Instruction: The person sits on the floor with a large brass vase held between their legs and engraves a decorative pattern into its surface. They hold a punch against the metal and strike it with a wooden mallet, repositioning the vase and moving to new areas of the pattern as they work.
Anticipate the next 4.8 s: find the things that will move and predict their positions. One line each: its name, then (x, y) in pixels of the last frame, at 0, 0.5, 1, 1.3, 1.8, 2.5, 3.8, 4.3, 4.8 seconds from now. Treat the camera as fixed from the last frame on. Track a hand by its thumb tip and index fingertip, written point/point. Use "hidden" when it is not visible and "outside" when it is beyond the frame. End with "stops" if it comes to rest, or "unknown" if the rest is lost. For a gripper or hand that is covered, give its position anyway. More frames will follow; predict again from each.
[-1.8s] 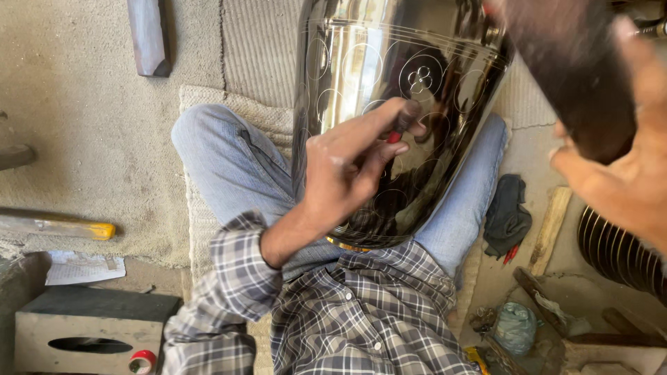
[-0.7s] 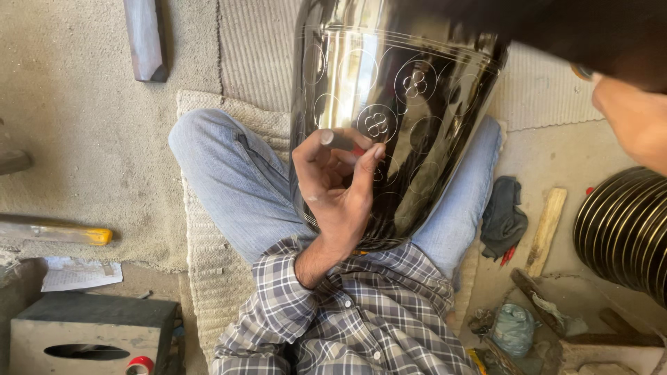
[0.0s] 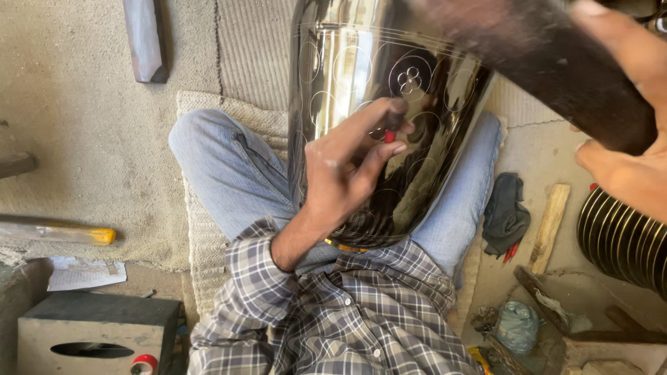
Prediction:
metal punch with red band: (392, 127) (435, 156) (432, 161) (384, 140) (405, 141) (447, 175) (456, 192) (439, 181) (421, 170)
dark wooden mallet stick: (547, 68) (520, 160) (511, 176) (504, 138) (535, 91) (521, 196) (579, 257) (535, 224) (503, 192)
left hand: (399, 143)/(393, 97) (421, 162)/(456, 141) (421, 155)/(456, 142) (397, 155)/(380, 113) (405, 157)/(401, 122) (428, 176)/(470, 160) (431, 195)/(485, 195) (419, 190)/(470, 177) (403, 173)/(448, 161)
right hand: (582, 138)/(550, 48) (529, 202)/(594, 141) (502, 218)/(541, 176) (546, 176)/(563, 138) (595, 150)/(531, 102) (514, 222)/(584, 191) (497, 241)/(571, 244) (503, 242)/(575, 242) (508, 218)/(567, 205)

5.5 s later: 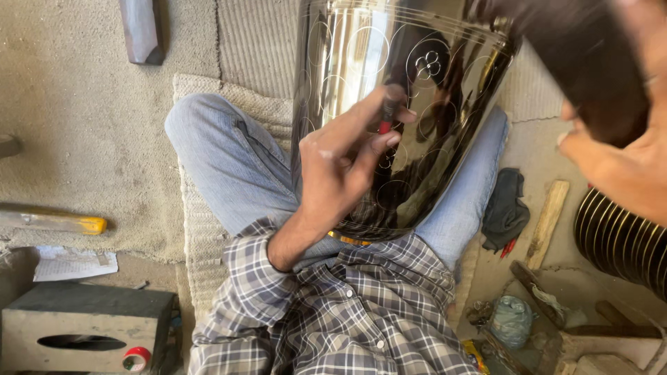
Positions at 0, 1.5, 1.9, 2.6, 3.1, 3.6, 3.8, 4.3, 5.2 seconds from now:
metal punch with red band: (387, 119) (367, 151) (380, 153) (426, 199) (416, 236) (359, 204) (375, 219) (394, 242) (355, 231)
dark wooden mallet stick: (578, 63) (506, 103) (491, 118) (578, 196) (476, 241) (505, 228) (527, 243) (523, 253) (435, 236)
left hand: (386, 136)/(385, 90) (383, 162)/(364, 121) (393, 166)/(379, 120) (414, 200)/(448, 188) (402, 231)/(445, 231) (366, 214)/(369, 186) (378, 233)/(385, 203) (387, 244)/(410, 237) (368, 229)/(363, 214)
right hand: (579, 136)/(537, 72) (586, 133)/(550, 85) (572, 156)/(538, 88) (523, 233)/(563, 202) (495, 257)/(526, 258) (439, 252)/(475, 231) (445, 264)/(465, 255) (475, 275)/(535, 260) (505, 262)/(461, 240)

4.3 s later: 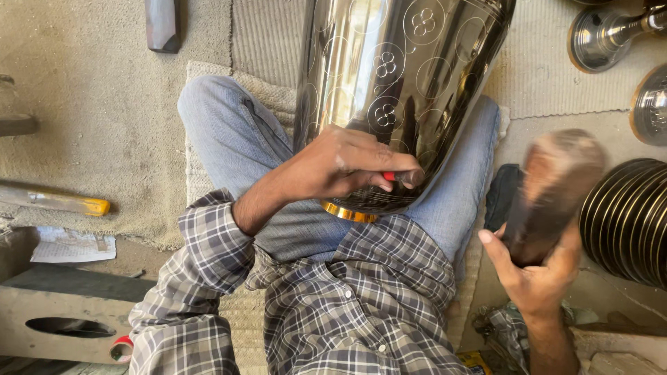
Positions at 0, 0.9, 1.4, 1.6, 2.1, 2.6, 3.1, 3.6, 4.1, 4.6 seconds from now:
metal punch with red band: (397, 176) (352, 165) (345, 160) (356, 167) (399, 179) (402, 184) (370, 168) (340, 171) (342, 169) (347, 165)
dark wooden mallet stick: (549, 198) (446, 156) (437, 130) (458, 153) (534, 194) (500, 198) (471, 141) (407, 147) (414, 143) (506, 88)
left hand: (390, 184)/(417, 163) (367, 166)/(361, 139) (361, 166)/(342, 141) (371, 169)/(362, 144) (391, 184)/(420, 170) (377, 178)/(422, 173) (372, 174)/(379, 150) (351, 172)/(338, 150) (356, 170)/(335, 148) (362, 171)/(346, 144)
right hand: (491, 235)/(565, 201) (533, 186)/(479, 142) (552, 169)/(471, 121) (549, 189)/(489, 134) (517, 223)/(578, 200) (499, 225)/(532, 207) (503, 186)/(501, 146) (500, 153)/(427, 114) (528, 162)/(436, 129) (541, 143)/(482, 96)

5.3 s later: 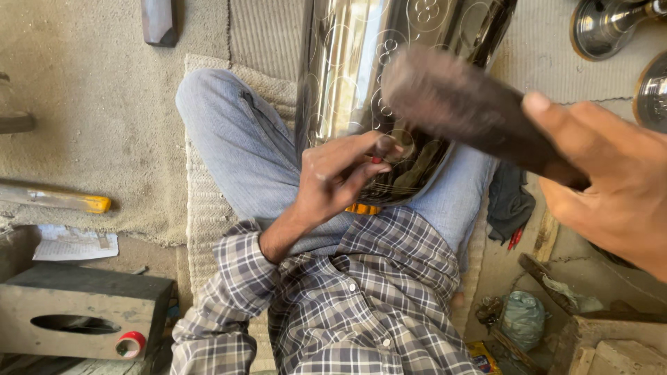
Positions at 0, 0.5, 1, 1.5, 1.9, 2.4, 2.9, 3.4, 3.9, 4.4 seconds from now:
metal punch with red band: (378, 155) (410, 178) (413, 203) (427, 165) (425, 188) (417, 168) (410, 157) (370, 142) (347, 142) (341, 146)
dark wooden mallet stick: (485, 115) (493, 189) (537, 261) (532, 219) (599, 282) (520, 196) (612, 198) (462, 122) (554, 42) (413, 95)
left hand: (382, 168)/(383, 140) (396, 179)/(430, 168) (397, 204)/(439, 203) (412, 181)/(458, 164) (404, 187)/(451, 192) (397, 168)/(440, 159) (393, 160)/(424, 143) (373, 150)/(375, 113) (359, 147)/(350, 119) (358, 150)/(338, 122)
right hand: (542, 169)/(510, 111) (509, 218)/(536, 192) (489, 239)/(526, 235) (485, 228)/(546, 222) (520, 243)/(610, 257) (503, 218)/(553, 197) (534, 197)/(587, 180) (537, 150)/(503, 86) (547, 112)/(513, 75) (516, 97)/(429, 73)

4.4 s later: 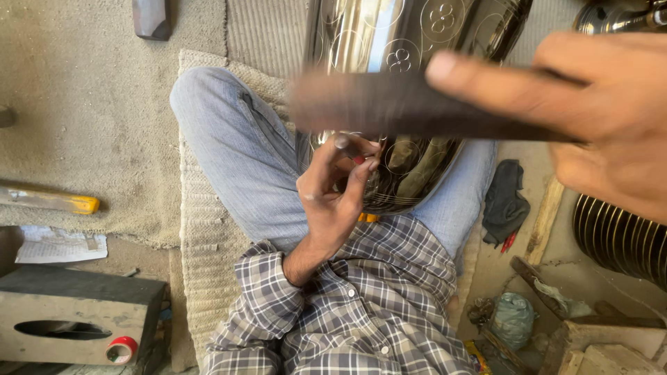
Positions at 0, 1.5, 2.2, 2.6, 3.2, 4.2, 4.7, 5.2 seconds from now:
metal punch with red band: (353, 155) (410, 161) (439, 199) (409, 169) (378, 177) (435, 203) (431, 221) (446, 217)
dark wooden mallet stick: (432, 104) (533, 140) (505, 210) (532, 198) (486, 148) (556, 226) (481, 241) (536, 254)
left hand: (370, 159)/(351, 129) (408, 172)/(421, 143) (421, 199)/(469, 191) (412, 178)/(430, 150) (392, 184)/(380, 157) (418, 205)/(455, 195) (415, 218)/(460, 224) (425, 219)/(476, 220)
right hand: (540, 111)/(454, 84) (560, 197)/(587, 133) (522, 231)/(571, 226) (510, 224)/(562, 202) (553, 205)/(552, 152) (519, 238)/(567, 220) (493, 248)/(538, 250) (484, 254)/(557, 257)

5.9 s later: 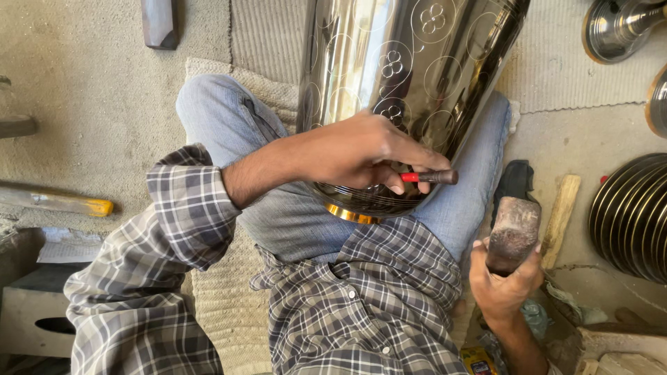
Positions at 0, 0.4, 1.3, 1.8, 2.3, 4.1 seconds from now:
metal punch with red band: (424, 177) (408, 198) (415, 174) (411, 165) (366, 119) hidden
dark wooden mallet stick: (514, 235) (585, 277) (567, 191) (494, 174) (482, 92) (574, 124)
left hand: (404, 189)/(450, 173) (389, 197)/(435, 194) (400, 178)/(439, 161) (390, 164)/(426, 147) (378, 133)/(379, 87) unknown
right hand: (482, 242)/(540, 240) (502, 243)/(583, 259) (520, 209)/(583, 182) (537, 195)/(553, 167) (551, 121)/(558, 25) (471, 138)/(520, 120)

